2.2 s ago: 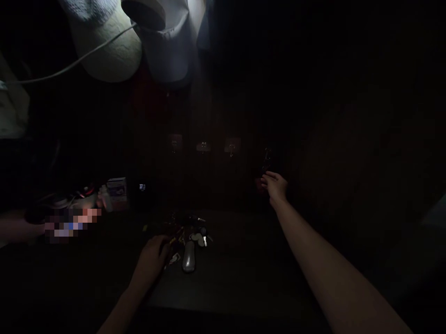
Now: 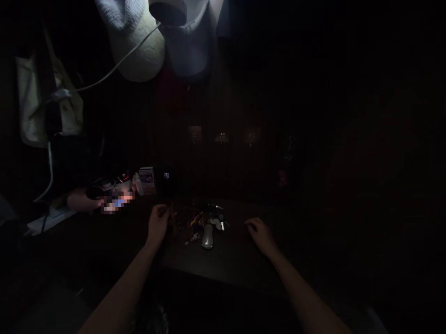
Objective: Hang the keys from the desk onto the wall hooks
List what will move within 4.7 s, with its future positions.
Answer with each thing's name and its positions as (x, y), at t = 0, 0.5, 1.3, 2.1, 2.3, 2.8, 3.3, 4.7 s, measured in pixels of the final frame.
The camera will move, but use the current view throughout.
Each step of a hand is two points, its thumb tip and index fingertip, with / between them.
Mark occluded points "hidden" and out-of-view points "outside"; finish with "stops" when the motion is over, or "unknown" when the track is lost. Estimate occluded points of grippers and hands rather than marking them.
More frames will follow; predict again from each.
small key with yellow tag: (170, 210) (170, 210) (168, 211) (179, 184) (179, 182) (186, 164) (193, 144) (193, 149)
left hand: (168, 210)/(167, 207) (149, 213)/(152, 205) (168, 214)/(169, 218) (179, 176)/(182, 179) (180, 173)/(182, 176) (190, 160)/(187, 158) (194, 144)/(193, 141) (188, 198)/(189, 195)

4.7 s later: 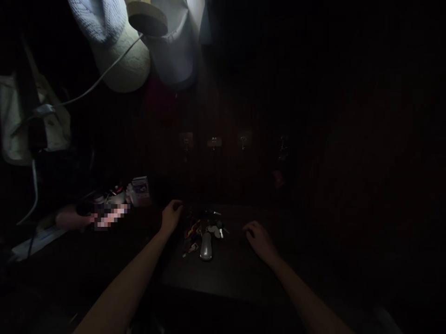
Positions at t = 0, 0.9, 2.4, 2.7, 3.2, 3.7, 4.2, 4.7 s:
small metal keys on a ring: hidden (173, 220) (159, 219) stops
left hand: (183, 206)/(184, 204) (175, 223)/(172, 211) (187, 221)/(191, 220) (179, 210)/(183, 207) (173, 224)/(177, 219) (173, 233)/(177, 221) (170, 229)/(170, 230) (164, 219)/(168, 217)

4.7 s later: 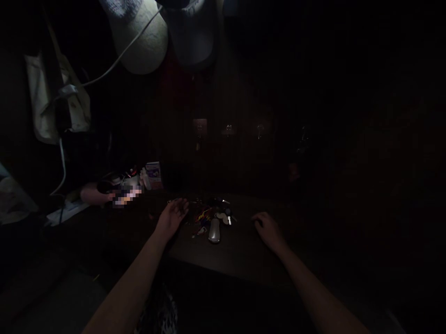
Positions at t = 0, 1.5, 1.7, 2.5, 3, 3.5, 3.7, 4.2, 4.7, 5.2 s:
small dark key: (181, 208) (191, 184) (191, 169) (199, 141) (200, 147) stops
left hand: (176, 202)/(180, 200) (187, 179)/(190, 176) (189, 162)/(190, 163) (199, 140)/(196, 137) (200, 152)/(196, 146) (197, 182)/(195, 178) (195, 192)/(194, 188) (194, 209)/(195, 205) (196, 220)/(200, 214) (208, 224)/(211, 215)

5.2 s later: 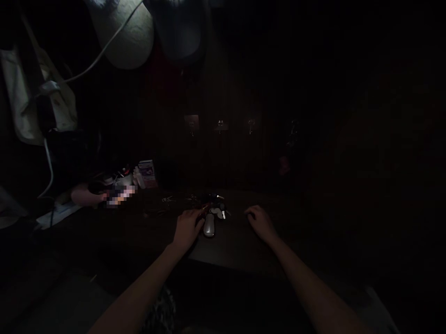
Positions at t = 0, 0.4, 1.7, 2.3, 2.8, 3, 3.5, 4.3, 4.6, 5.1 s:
dark key on a small ring: hidden hidden (185, 211) (185, 206) (191, 205) (190, 206) (190, 203) (183, 158) (186, 139) (191, 136)
key bunch with silver oval fob: (211, 221) (228, 224) stops
left hand: (202, 219)/(205, 211) (217, 223)/(221, 210) (184, 213)/(188, 212) (186, 202)/(188, 206) (189, 206)/(188, 199) (190, 207)/(188, 200) (189, 206)/(188, 197) (182, 155)/(183, 154) (185, 136)/(185, 133) (190, 136)/(189, 132)

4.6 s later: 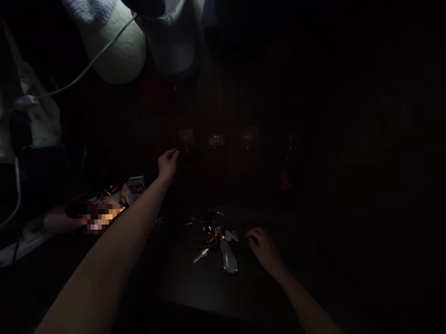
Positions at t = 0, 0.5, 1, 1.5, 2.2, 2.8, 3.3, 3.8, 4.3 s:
small keys on dark red cord: hidden hidden hidden hidden hidden (193, 225) (182, 222) (180, 228) (171, 237)
left hand: (178, 152)/(178, 149) (184, 151)/(183, 147) (184, 159)/(182, 156) (184, 188)/(186, 185) (191, 226)/(197, 218) (189, 223)/(190, 220) (175, 206)/(176, 206) (176, 218)/(174, 218) (186, 230)/(185, 231)

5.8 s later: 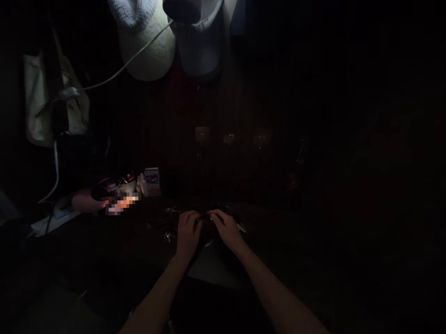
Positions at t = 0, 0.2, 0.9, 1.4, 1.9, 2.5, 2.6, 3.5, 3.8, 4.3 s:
silver key with dark head: (208, 220) (205, 221) (211, 234) (237, 201) (263, 164) (262, 160) stops
left hand: (200, 221)/(201, 218) (199, 219)/(198, 217) (193, 215)/(198, 215) (201, 222)/(204, 225) (204, 224)/(206, 226) (203, 224)/(206, 225) (204, 224)/(206, 226) (204, 224)/(205, 225) (201, 220)/(203, 216) (190, 218)/(192, 212)
right hand: (211, 216)/(205, 216) (208, 222)/(203, 214) (214, 215)/(216, 215) (240, 188)/(243, 189) (267, 150)/(267, 151) (263, 155)/(262, 156) (262, 157)/(261, 158) (248, 212)/(247, 212) (246, 222)/(244, 221) (249, 225)/(245, 224)

